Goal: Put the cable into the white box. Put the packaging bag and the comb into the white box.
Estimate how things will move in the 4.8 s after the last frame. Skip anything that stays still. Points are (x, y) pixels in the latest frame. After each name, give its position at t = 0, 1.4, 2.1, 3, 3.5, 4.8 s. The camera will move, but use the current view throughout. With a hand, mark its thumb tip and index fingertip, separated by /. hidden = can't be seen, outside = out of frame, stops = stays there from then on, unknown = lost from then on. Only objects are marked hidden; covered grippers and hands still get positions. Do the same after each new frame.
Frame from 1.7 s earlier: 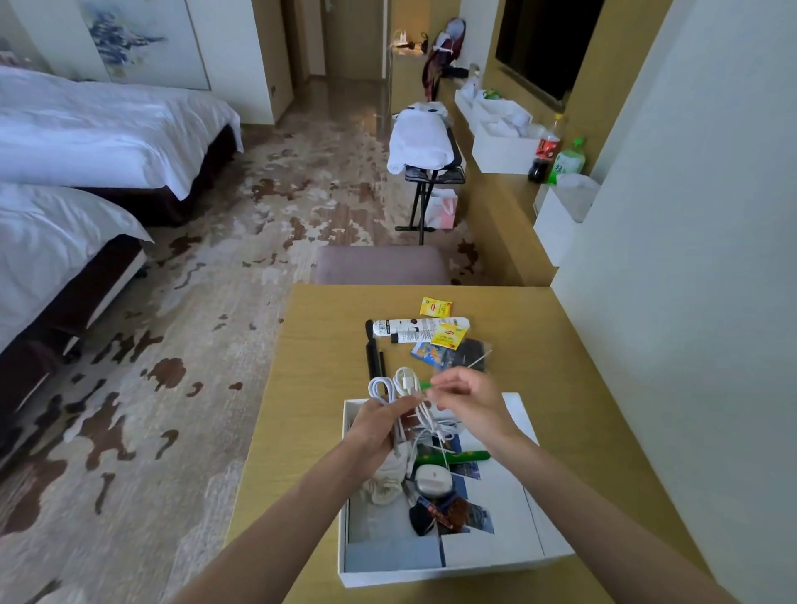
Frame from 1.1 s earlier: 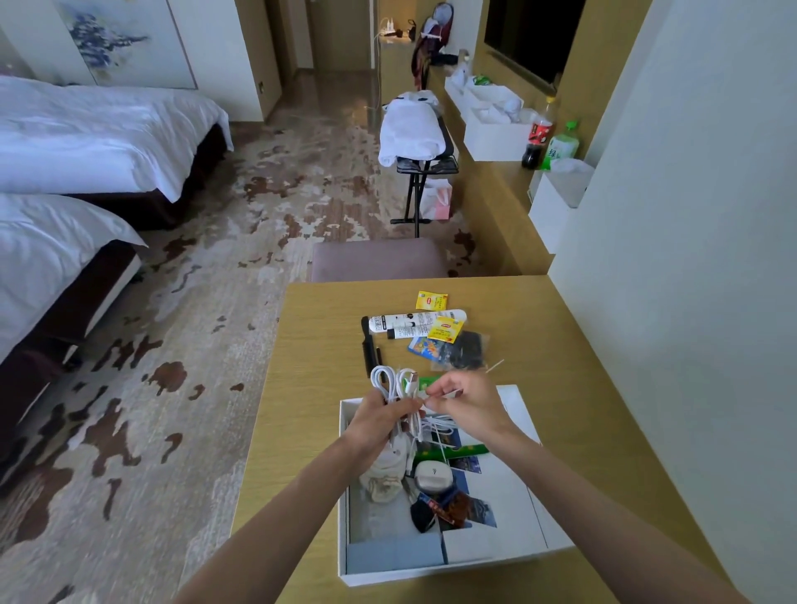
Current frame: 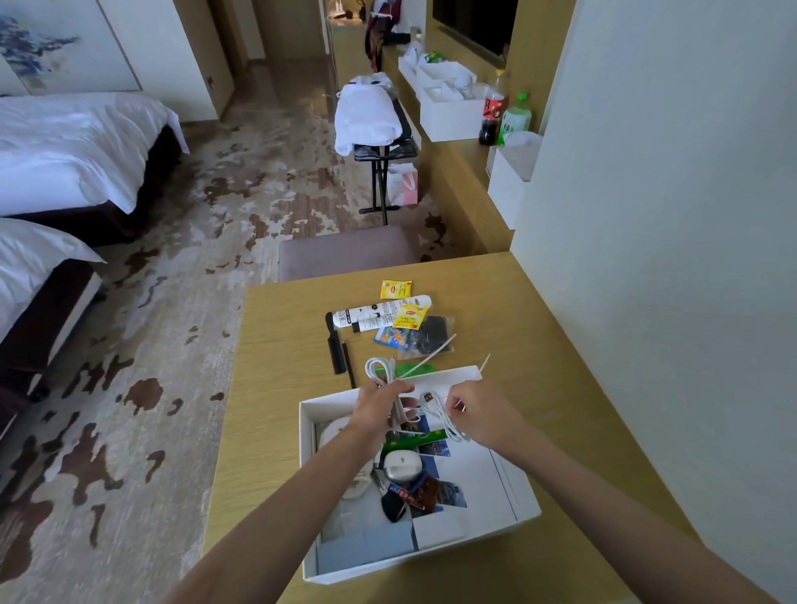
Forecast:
coiled white cable: (442, 416) (395, 422) hidden (392, 419) stops
coiled white cable: (385, 384) (342, 403) (399, 402) (401, 437) (395, 446) (401, 446)
green tea sachet: (405, 370) (405, 370) (405, 370) (405, 370) (405, 370) (388, 378)
green tea sachet: (423, 369) (423, 369) (423, 369) (423, 369) (423, 369) (409, 382)
left hand: (412, 387)/(406, 387) (361, 410)/(354, 419) (409, 415)/(411, 405) (373, 416)/(376, 416) (355, 423)/(363, 423) (381, 379)/(381, 363)
right hand: (457, 402)/(452, 414) (416, 429)/(400, 399) (406, 421)/(409, 410) (429, 440)/(420, 436) (424, 436)/(415, 430) (418, 380)/(412, 365)

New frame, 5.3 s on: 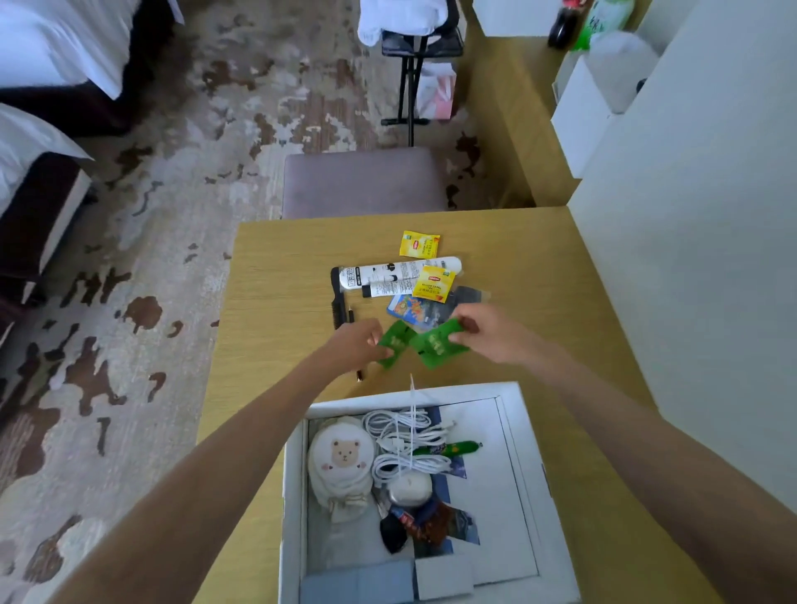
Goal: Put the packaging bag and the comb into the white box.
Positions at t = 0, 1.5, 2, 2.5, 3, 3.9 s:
green tea sachet: (395, 342) (461, 464) hidden hidden hidden hidden
green tea sachet: (440, 342) (511, 519) (504, 556) stops
left hand: (390, 350)/(378, 344) (432, 494)/(435, 488) (438, 554)/(433, 536) (448, 530)/(443, 526) (410, 342)/(418, 339) (416, 240)/(418, 228)
right hand: (451, 338)/(452, 333) (497, 498)/(501, 477) (491, 522)/(495, 495) (475, 508)/(489, 476) (484, 338)/(477, 342) (454, 274)/(453, 273)

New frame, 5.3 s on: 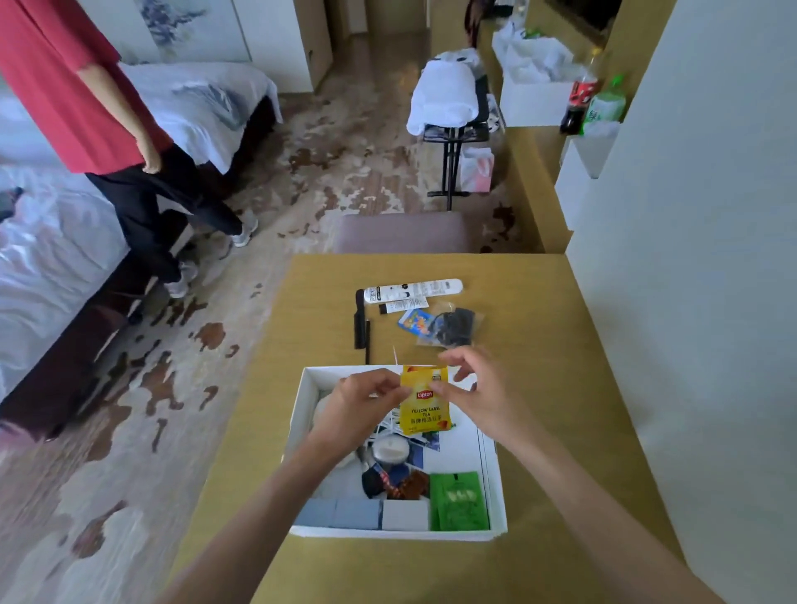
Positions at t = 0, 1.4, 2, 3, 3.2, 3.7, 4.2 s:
yellow Lipton tea bag: (423, 400) (465, 501) stops
black comb: (360, 319) (360, 319) (360, 319) (325, 346) (319, 309) (343, 393) (343, 412)
black pencil: (367, 341) (367, 341) (367, 341) (396, 323) (391, 313) (402, 434) (374, 472)
left hand: (409, 387)/(405, 397) (382, 356)/(396, 357) (345, 323)/(349, 323) (322, 351)/(318, 348) (307, 319)/(309, 315) (327, 404)/(330, 405) (337, 409)/(332, 412)
right hand: (429, 382)/(435, 362) (443, 365)/(433, 350) (385, 321)/(387, 328) (396, 334)/(405, 334) (394, 330)/(398, 329) (420, 459)/(426, 459) (393, 476)/(395, 469)

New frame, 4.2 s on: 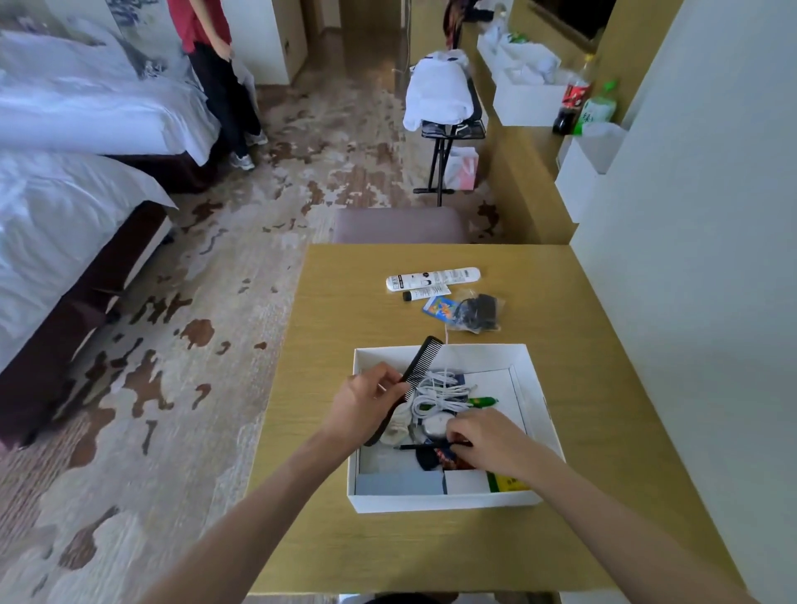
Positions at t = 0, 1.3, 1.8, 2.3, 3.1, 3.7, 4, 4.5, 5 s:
black comb: (406, 387) (432, 452) stops
blue and white snack packet: (440, 308) (440, 308) (448, 315) (464, 338) (421, 319) (424, 379) (423, 377) (424, 384) (436, 416)
black power adapter in clear bag: (476, 313) (476, 313) (468, 312) (512, 317) (509, 328) (478, 388) (474, 389) (477, 388) (483, 389)
left hand: (404, 384)/(398, 387) (412, 309)/(418, 312) (431, 319)/(442, 295) (447, 328)/(457, 303) (444, 319)/(437, 310) (426, 377)/(424, 372) (424, 373)/(424, 368) (423, 381)/(421, 373) (433, 403)/(425, 402)
right hand: (451, 447)/(452, 442) (482, 310)/(479, 309) (468, 340)/(465, 288) (509, 337)/(516, 301) (501, 359)/(493, 299) (471, 400)/(501, 372) (473, 400)/(481, 387) (473, 401)/(482, 387) (448, 388)/(442, 370)

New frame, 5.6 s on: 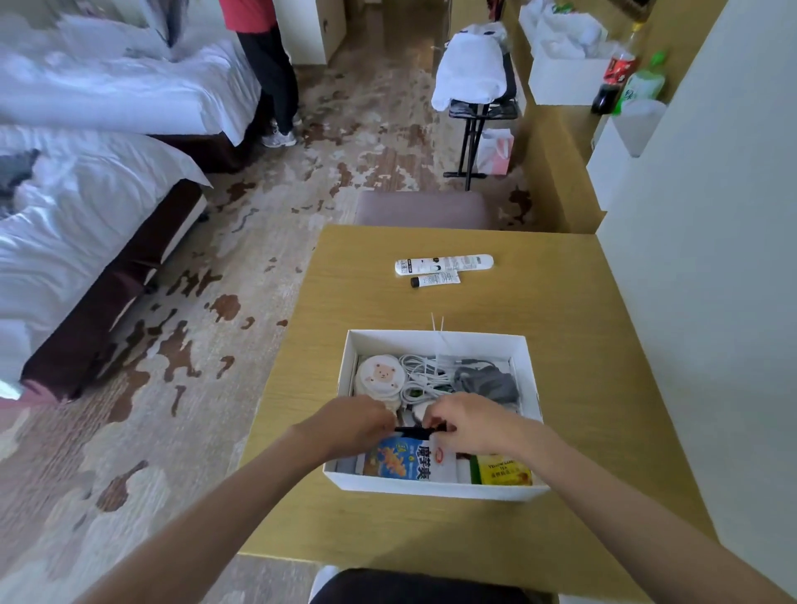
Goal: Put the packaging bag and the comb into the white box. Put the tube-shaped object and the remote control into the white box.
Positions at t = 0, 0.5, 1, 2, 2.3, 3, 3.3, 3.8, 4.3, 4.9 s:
small white tube with black cap: (435, 279) (435, 279) (435, 279) (500, 273) (494, 287) (421, 418) (404, 424) (410, 410) (415, 395) (415, 395)
long white remote-shaped package: (443, 264) (443, 264) (443, 264) (445, 269) (430, 268) (388, 339) (390, 350) (440, 430) (428, 466) (417, 419)
left hand: (390, 424)/(392, 420) (381, 335)/(388, 331) (392, 279)/(397, 279) (439, 283)/(429, 268) (426, 298)/(412, 278) (369, 389)/(360, 362) (369, 394)/(365, 363) (401, 439)/(413, 411) (396, 444)/(397, 442) (393, 336)/(397, 322)
right hand: (431, 434)/(427, 428) (465, 321)/(456, 318) (446, 289)/(439, 279) (492, 273)/(493, 271) (491, 292)/(485, 294) (429, 429)/(422, 405) (419, 413)/(415, 408) (477, 422)/(469, 411) (463, 460)/(469, 464) (472, 321)/(462, 314)

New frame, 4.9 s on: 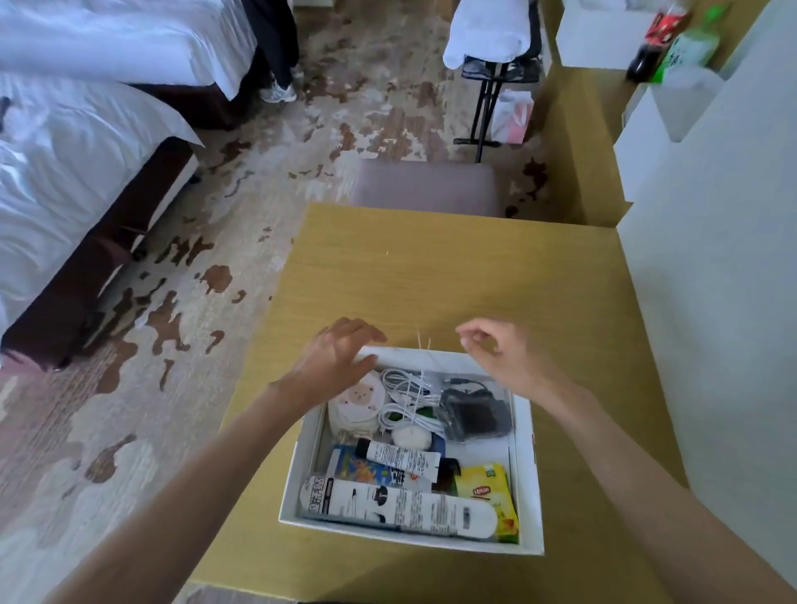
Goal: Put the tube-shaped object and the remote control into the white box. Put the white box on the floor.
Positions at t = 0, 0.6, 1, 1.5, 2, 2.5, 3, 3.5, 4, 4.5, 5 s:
white cardboard box: (417, 451) (417, 451) (417, 451) (417, 451) (417, 451) (417, 451) (411, 393) (415, 395) (194, 411) outside outside
mini red and blue toothpaste tube: hidden (432, 366) (435, 348) (444, 312) (454, 406) (410, 417) (427, 424) stops
left hand: (372, 355)/(378, 337) (377, 349)/(381, 355) (371, 355)/(374, 362) (369, 353)/(365, 357) (377, 326)/(363, 329) (329, 390)/(314, 334) (315, 395)/(307, 363) (313, 399)/(319, 366) (86, 488)/(91, 451) outside outside
right hand: (464, 343)/(453, 332) (437, 347)/(430, 341) (443, 346)/(444, 342) (455, 328)/(457, 323) (468, 415)/(467, 410) (421, 409)/(421, 406) (493, 384)/(511, 337) (511, 393)/(509, 418) (292, 363)/(294, 383) outside outside

